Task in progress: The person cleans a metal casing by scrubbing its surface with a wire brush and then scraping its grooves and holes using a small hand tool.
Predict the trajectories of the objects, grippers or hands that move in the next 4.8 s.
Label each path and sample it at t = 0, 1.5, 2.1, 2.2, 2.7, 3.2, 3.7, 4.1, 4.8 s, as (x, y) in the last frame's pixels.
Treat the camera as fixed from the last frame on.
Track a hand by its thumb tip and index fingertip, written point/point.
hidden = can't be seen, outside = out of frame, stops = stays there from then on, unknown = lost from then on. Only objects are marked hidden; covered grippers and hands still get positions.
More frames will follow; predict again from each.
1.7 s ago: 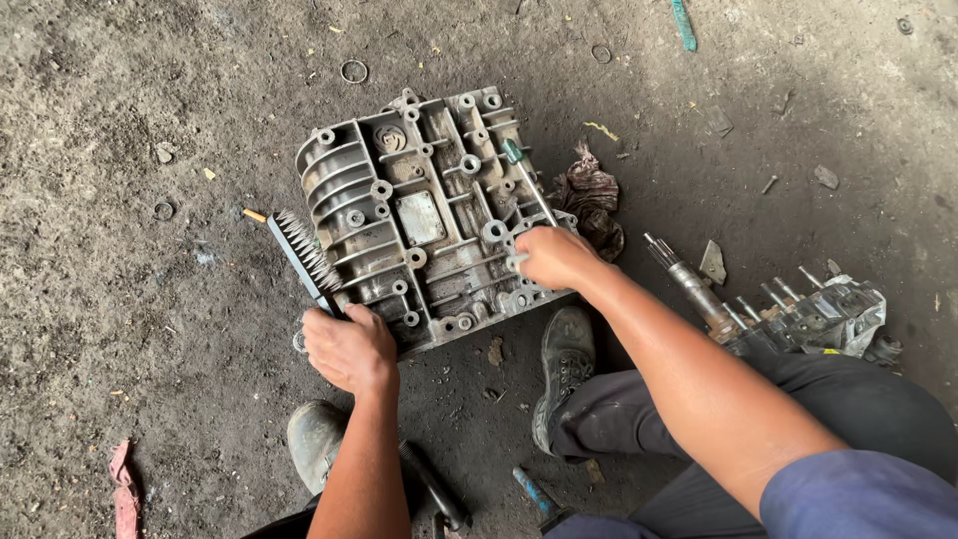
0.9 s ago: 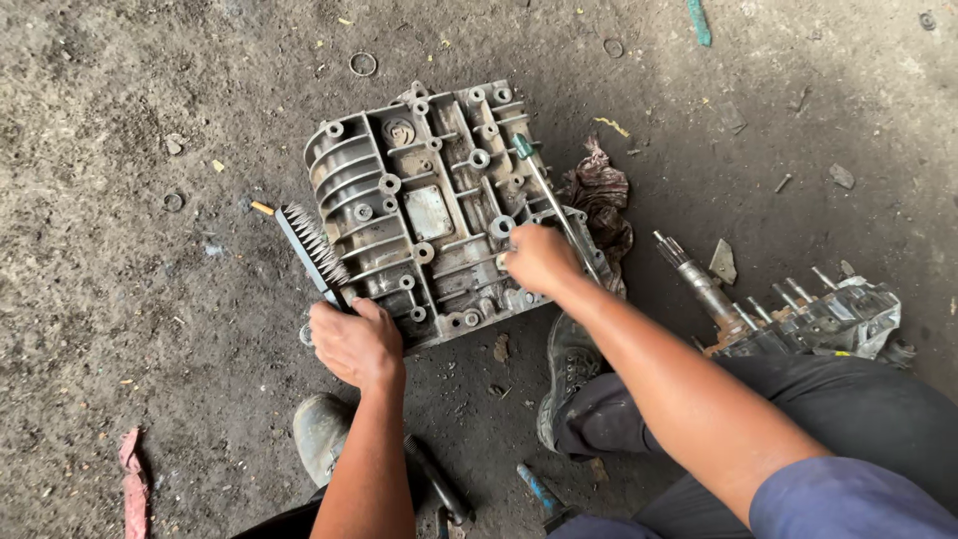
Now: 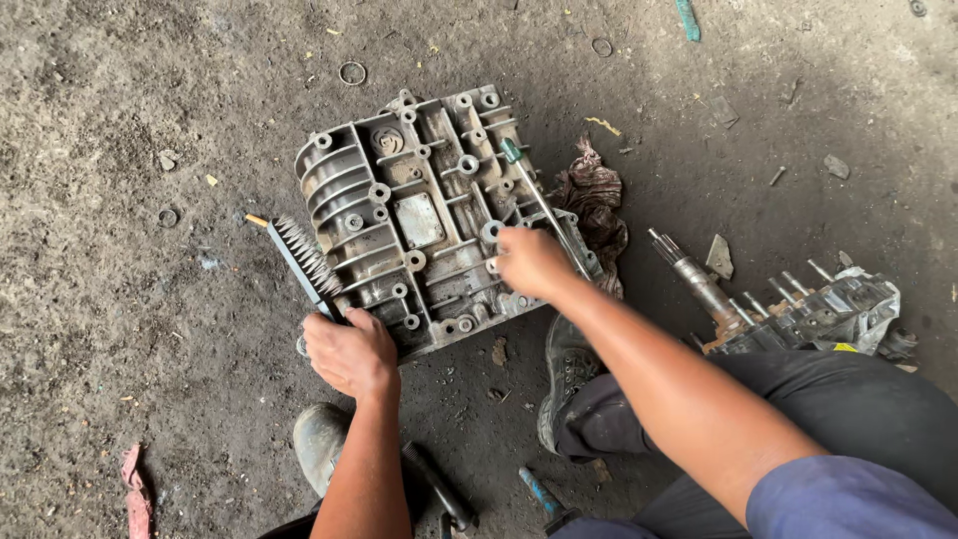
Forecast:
right hand: (505, 256)/(507, 258) (521, 225)/(522, 225) (520, 226)/(520, 216) (511, 228)/(522, 220) (512, 241)/(517, 229) (525, 221)/(526, 222) (524, 222)/(525, 223) (514, 235)/(519, 226) (522, 224)/(520, 214)

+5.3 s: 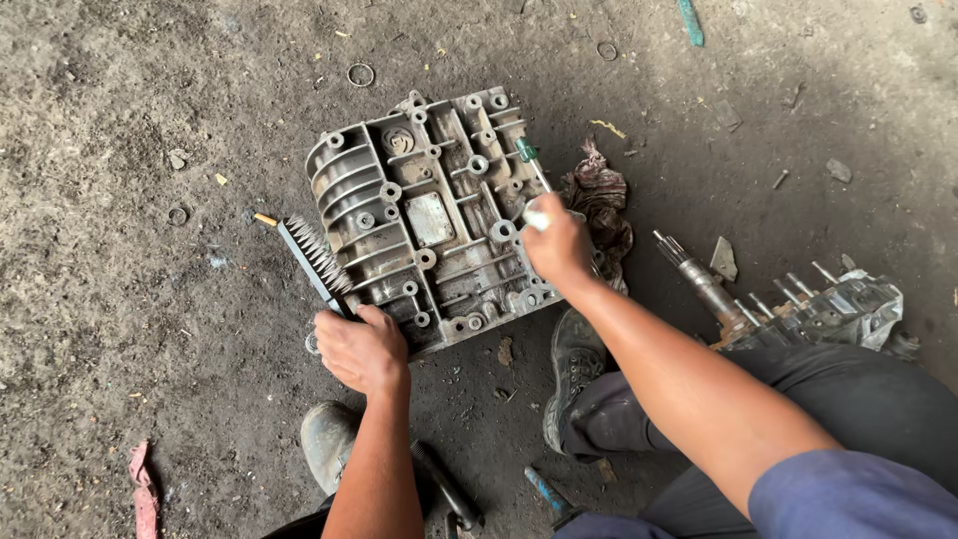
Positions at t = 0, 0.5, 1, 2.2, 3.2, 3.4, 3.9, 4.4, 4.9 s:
small white-handled scraping tool: (536, 219) hidden hidden hidden (528, 200) (518, 216) (524, 216) (529, 210) (538, 200)
right hand: (528, 229)/(534, 210) (535, 202)/(538, 205) (532, 225)/(526, 224) (536, 223)/(542, 231) (524, 208)/(535, 209) (519, 212)/(530, 218) (537, 212)/(543, 221) (542, 208)/(546, 221) (536, 203)/(546, 200)

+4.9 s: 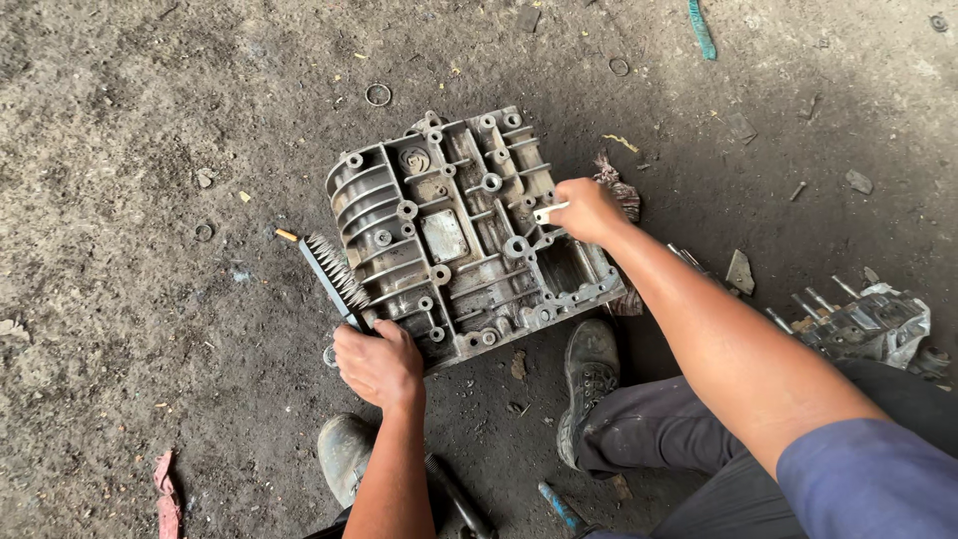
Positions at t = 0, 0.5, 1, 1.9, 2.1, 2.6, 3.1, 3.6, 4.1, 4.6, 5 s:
small white-handled scraping tool: (551, 213) (551, 214) (546, 219) (546, 211) (539, 213) (527, 224) (520, 217) (518, 213) (525, 229) stops
right hand: (549, 215)/(559, 212) (548, 212)/(564, 215) (550, 218)/(561, 220) (542, 221)/(550, 221) (537, 232)/(549, 231) (531, 225)/(531, 223) (540, 213)/(532, 209) (540, 215)/(529, 216) (526, 238)/(530, 227) (524, 231)/(526, 223) (523, 228)/(529, 228)

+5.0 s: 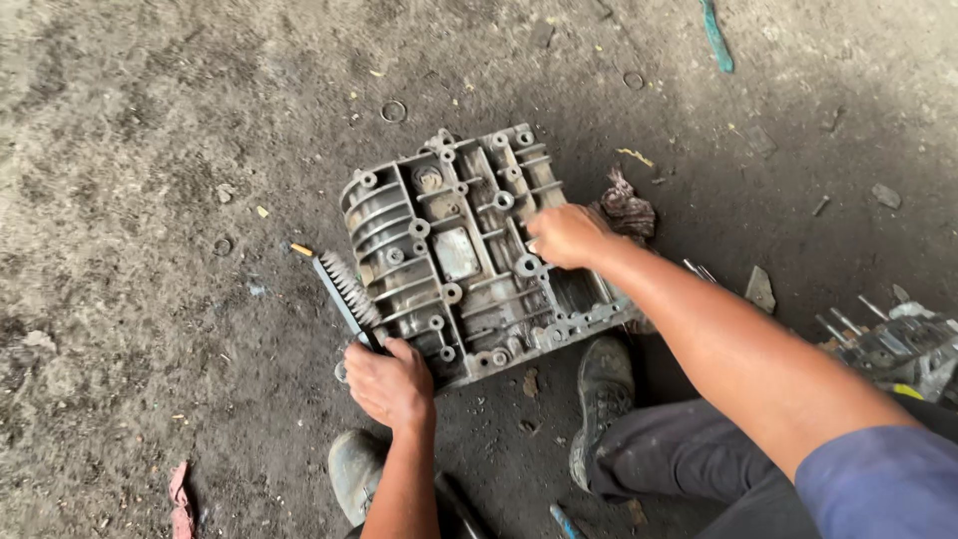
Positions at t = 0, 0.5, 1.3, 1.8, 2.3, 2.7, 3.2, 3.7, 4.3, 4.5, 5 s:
small white-handled scraping tool: (533, 244) (530, 234) (533, 232) (531, 242) (540, 244) (532, 242) (537, 250) (538, 251) (530, 250) (520, 228) (519, 220)
right hand: (537, 245)/(543, 244) (541, 231)/(540, 239) (541, 228)/(533, 224) (542, 231)/(543, 232) (546, 244)/(546, 241) (534, 230)/(538, 226) (544, 247)/(551, 254) (542, 251)/(552, 255) (535, 251)/(545, 255) (530, 224)/(532, 234) (535, 221)/(536, 228)

